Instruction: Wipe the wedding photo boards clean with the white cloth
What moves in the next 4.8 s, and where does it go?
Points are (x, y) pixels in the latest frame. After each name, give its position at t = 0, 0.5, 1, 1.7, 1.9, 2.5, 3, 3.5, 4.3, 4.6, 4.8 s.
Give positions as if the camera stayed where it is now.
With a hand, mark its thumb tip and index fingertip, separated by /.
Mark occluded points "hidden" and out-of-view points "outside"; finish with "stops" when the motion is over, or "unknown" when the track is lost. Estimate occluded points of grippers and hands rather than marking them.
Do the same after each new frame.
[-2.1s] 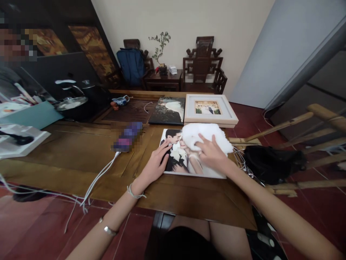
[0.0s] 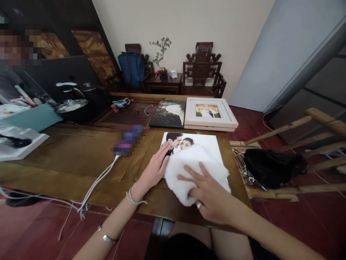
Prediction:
white cloth: (196, 172) (206, 152) (231, 151) (245, 154) (279, 139) (227, 172) (226, 172) (227, 170) (222, 169) (215, 140) (222, 162)
white wedding portrait board with yellow stand: (190, 153) (187, 157) (202, 136) (204, 174) (200, 166) (187, 160) (188, 159) (191, 158) stops
left hand: (168, 157)/(172, 145) (157, 149)/(153, 136) (161, 144)/(158, 128) (168, 153)/(171, 151) (168, 151)/(171, 152) (170, 147)/(169, 150) (172, 158)/(164, 151) (172, 159)/(165, 146) (170, 157)/(172, 148) stops
right hand: (202, 203)/(187, 205) (192, 173)/(193, 170) (216, 164)/(223, 168) (270, 149)/(247, 148) (268, 147)/(280, 140) (232, 192)/(230, 204) (227, 190)/(225, 201) (230, 193)/(216, 193) (213, 189)/(204, 187) (211, 154)/(201, 150) (212, 181)/(204, 178)

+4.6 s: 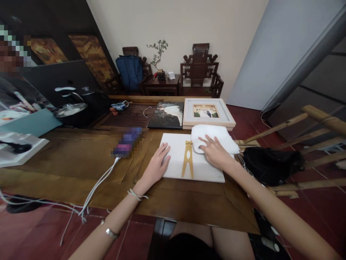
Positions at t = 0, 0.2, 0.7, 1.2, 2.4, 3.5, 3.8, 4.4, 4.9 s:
white cloth: (213, 139) (221, 161) (213, 141) (223, 183) (196, 142) (196, 177) (194, 145) (194, 160) (177, 135)
right hand: (210, 154)/(200, 150) (212, 180)/(204, 178) (212, 157)/(201, 154) (219, 206)/(206, 202) (188, 156)/(180, 152) (176, 199)/(176, 194) (179, 159)/(176, 152) (180, 177)/(175, 174) (168, 138)/(166, 140)

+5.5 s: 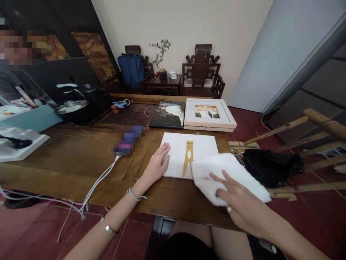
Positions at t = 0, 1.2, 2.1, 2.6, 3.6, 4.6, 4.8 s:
white cloth: (227, 177) (219, 158) (218, 153) (219, 162) (200, 176) (194, 153) (195, 143)
right hand: (232, 201)/(215, 198) (221, 171)/(209, 169) (217, 166)/(206, 165) (216, 184)/(204, 179) (189, 199)/(181, 196) (187, 168)/(178, 165) (186, 156)/(177, 153)

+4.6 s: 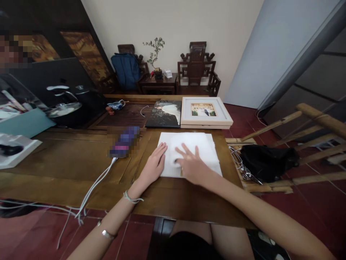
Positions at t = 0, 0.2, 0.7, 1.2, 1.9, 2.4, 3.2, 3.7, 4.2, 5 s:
white cloth: (191, 152) (192, 141) (194, 165) (192, 158) (180, 142) (186, 145) (216, 147) (215, 145) (222, 162) (215, 145)
left hand: (166, 155)/(170, 147) (165, 155)/(170, 147) (166, 155)/(170, 147) (166, 155)/(170, 147) (156, 149)/(160, 139) (164, 153)/(165, 144) (166, 156)/(168, 147) stops
right hand: (185, 167)/(176, 165) (183, 155)/(175, 152) (182, 184)/(175, 182) (181, 176)/(175, 174) (168, 160)/(163, 156) (178, 158)/(171, 157) (218, 160)/(207, 159) (215, 156)/(207, 157) (223, 182)/(211, 180) (214, 157)/(205, 157)

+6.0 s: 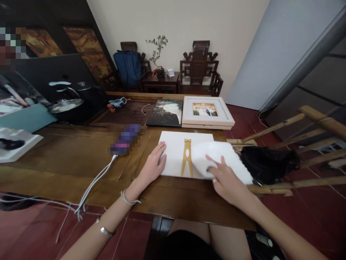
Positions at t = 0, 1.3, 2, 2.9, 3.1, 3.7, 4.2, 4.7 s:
white cloth: (220, 160) (217, 157) (196, 168) (193, 157) (191, 137) (193, 165) (176, 153) (186, 137)
left hand: (166, 155)/(168, 146) (166, 155)/(169, 146) (166, 155)/(169, 145) (166, 155)/(168, 146) (166, 155)/(168, 146) (166, 155)/(168, 146) (153, 147)/(158, 136) (167, 155)/(170, 145)
right hand: (217, 178)/(206, 175) (219, 169)/(209, 170) (193, 192)/(178, 187) (185, 174)/(174, 170) (184, 149)/(174, 145) (188, 185)/(174, 181) (167, 175)/(161, 172) (178, 145)/(171, 143)

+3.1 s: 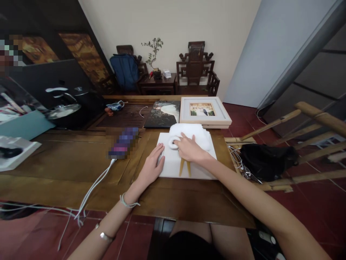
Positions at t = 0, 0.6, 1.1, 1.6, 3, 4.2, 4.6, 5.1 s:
white cloth: (188, 137) (191, 165) (174, 154) (184, 138) (210, 137) (223, 178) (210, 146) (223, 184)
left hand: (164, 156)/(166, 147) (164, 157)/(166, 147) (151, 149)/(156, 138) (166, 156)/(168, 146) stops
right hand: (182, 150)/(173, 146) (186, 186)/(173, 182) (165, 177)/(160, 174) (175, 146)/(169, 145) (208, 147)/(200, 148) (227, 203)/(209, 199) (215, 155)/(208, 159) (228, 213)/(210, 210)

